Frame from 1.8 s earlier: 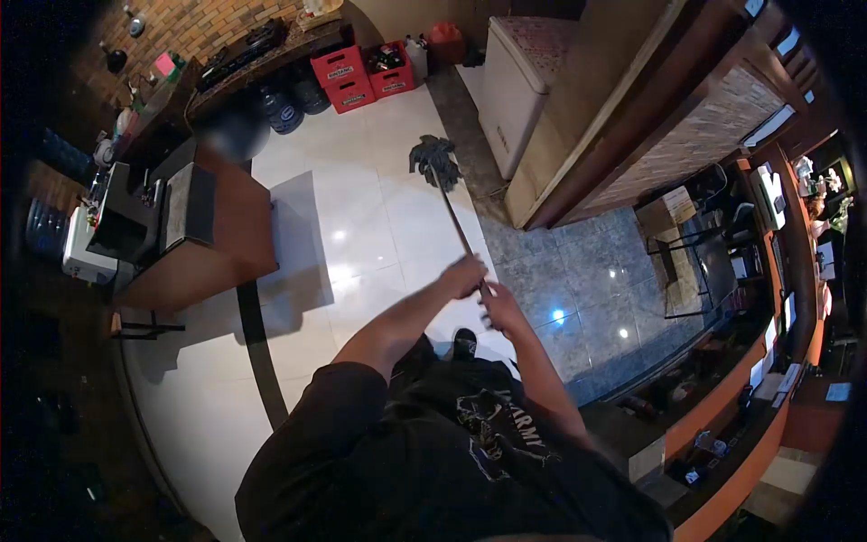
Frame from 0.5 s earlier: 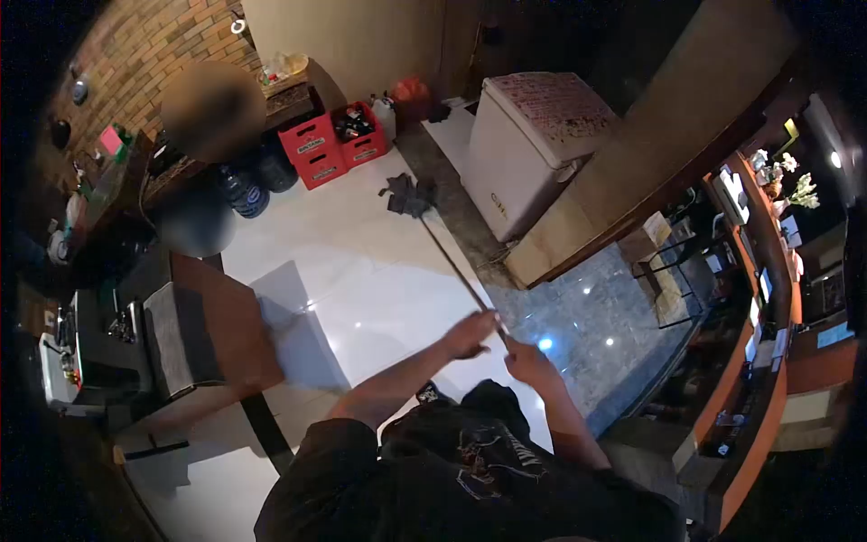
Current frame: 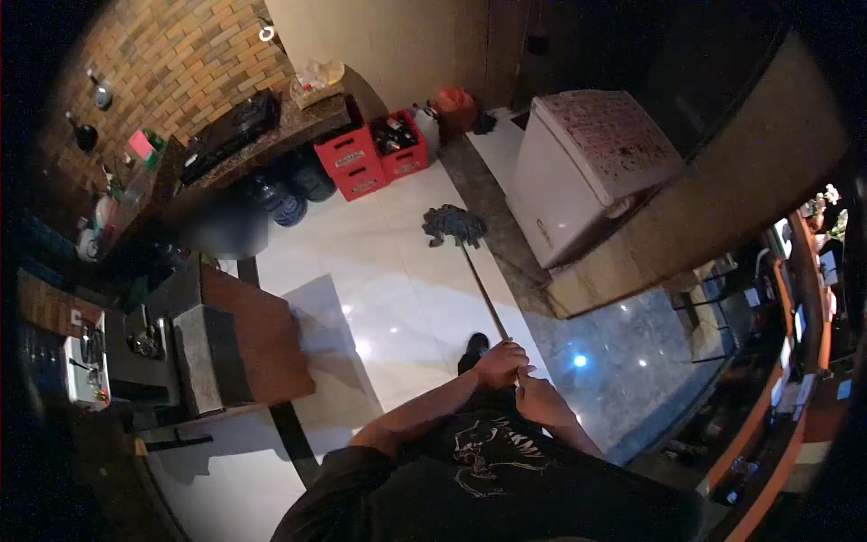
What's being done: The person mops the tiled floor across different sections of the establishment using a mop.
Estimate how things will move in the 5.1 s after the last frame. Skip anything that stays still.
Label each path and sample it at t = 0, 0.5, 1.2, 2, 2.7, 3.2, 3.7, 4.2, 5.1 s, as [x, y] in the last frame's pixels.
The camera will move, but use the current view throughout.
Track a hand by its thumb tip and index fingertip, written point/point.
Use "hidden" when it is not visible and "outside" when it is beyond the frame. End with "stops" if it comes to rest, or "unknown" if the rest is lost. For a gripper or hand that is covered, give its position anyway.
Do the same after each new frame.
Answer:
long-handled mop with grey head: [481, 289] [453, 207] [406, 193] [417, 160] [474, 121] [432, 142] [451, 122] [418, 169] [354, 253]
left hand: [529, 372]/[522, 370] [449, 272]/[447, 262] [361, 285]/[346, 274] [340, 230]/[349, 217] [438, 154]/[435, 151] [365, 195]/[354, 214] [434, 154]/[424, 171] [378, 235]/[376, 262] [368, 358]/[372, 379]
right hand: [519, 387]/[523, 370] [480, 267]/[473, 248] [371, 272]/[381, 271] [380, 224]/[383, 218] [448, 161]/[454, 159] [392, 193]/[393, 189] [433, 163]/[444, 160] [399, 241]/[405, 238] [373, 349]/[377, 335]

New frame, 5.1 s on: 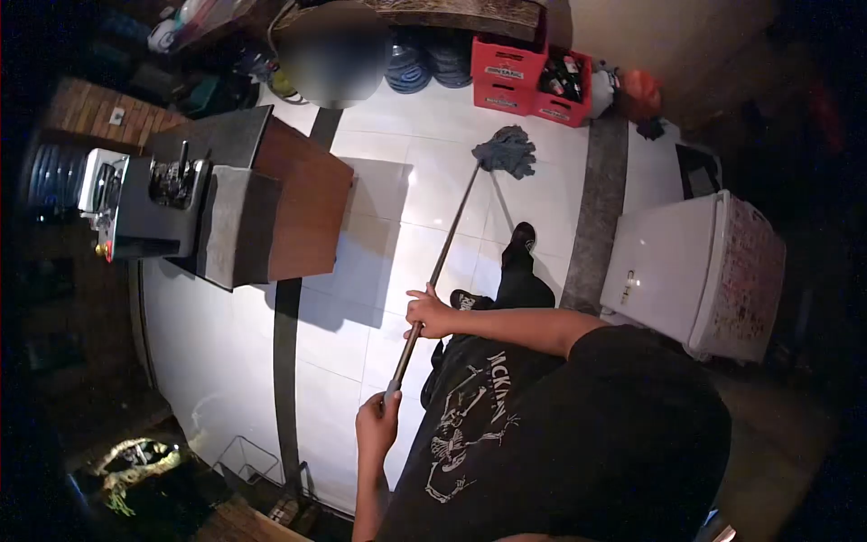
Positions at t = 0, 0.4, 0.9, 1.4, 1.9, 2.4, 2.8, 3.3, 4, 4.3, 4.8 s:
long-handled mop with grey head: [451, 233] [464, 200] [413, 278] [433, 183] [406, 270] [391, 252] [383, 212] [388, 255] [386, 133] [405, 162] [384, 126]
left hand: [400, 390]/[392, 399] [454, 328]/[445, 334] [376, 463]/[382, 470] [447, 309]/[439, 314] [394, 450]/[406, 469] [433, 391]/[431, 401] [423, 320]/[426, 324] [433, 426]/[438, 432] [432, 193]/[436, 209] [476, 323]/[478, 330] [425, 204]/[418, 221]
right hand: [409, 338]/[421, 324] [448, 284]/[457, 270] [401, 414]/[405, 396] [442, 259]/[441, 250] [415, 397]/[415, 374] [422, 326]/[418, 320] [408, 278]/[411, 262] [421, 362]/[420, 358] [448, 176]/[427, 158] [430, 233]/[401, 239] [431, 182]/[400, 177]

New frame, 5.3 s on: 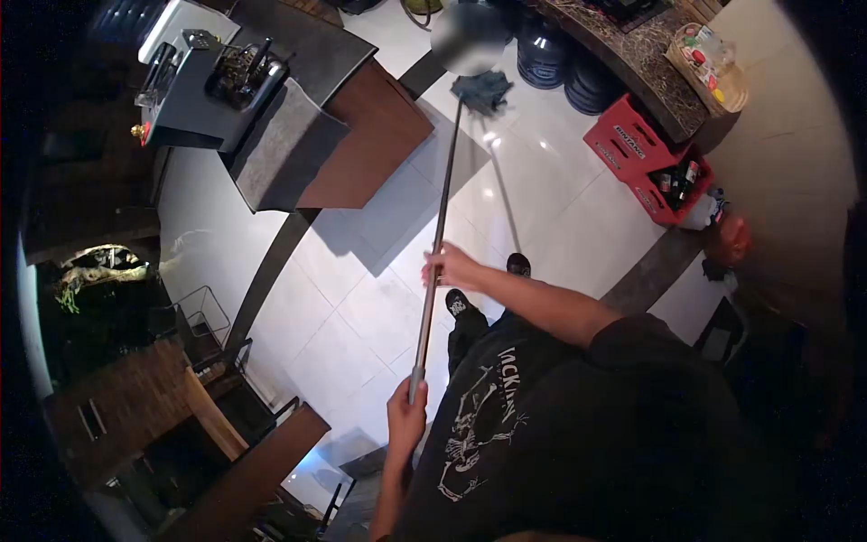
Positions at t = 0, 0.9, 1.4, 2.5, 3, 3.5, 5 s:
long-handled mop with grey head: [447, 183] [470, 136] [532, 151] [506, 168] [502, 166] [480, 241] [400, 340]
left hand: [424, 383]/[427, 383] [496, 253]/[471, 231] [512, 264]/[498, 249] [562, 262]/[568, 254] [606, 244]/[593, 233] [589, 291]/[587, 286] [496, 390]/[499, 381]
right hand: [424, 254]/[429, 252] [474, 197]/[470, 205] [575, 251]/[571, 243] [591, 301]/[582, 264] [636, 291]/[613, 241] [628, 337]/[613, 297] [519, 436]/[503, 405]

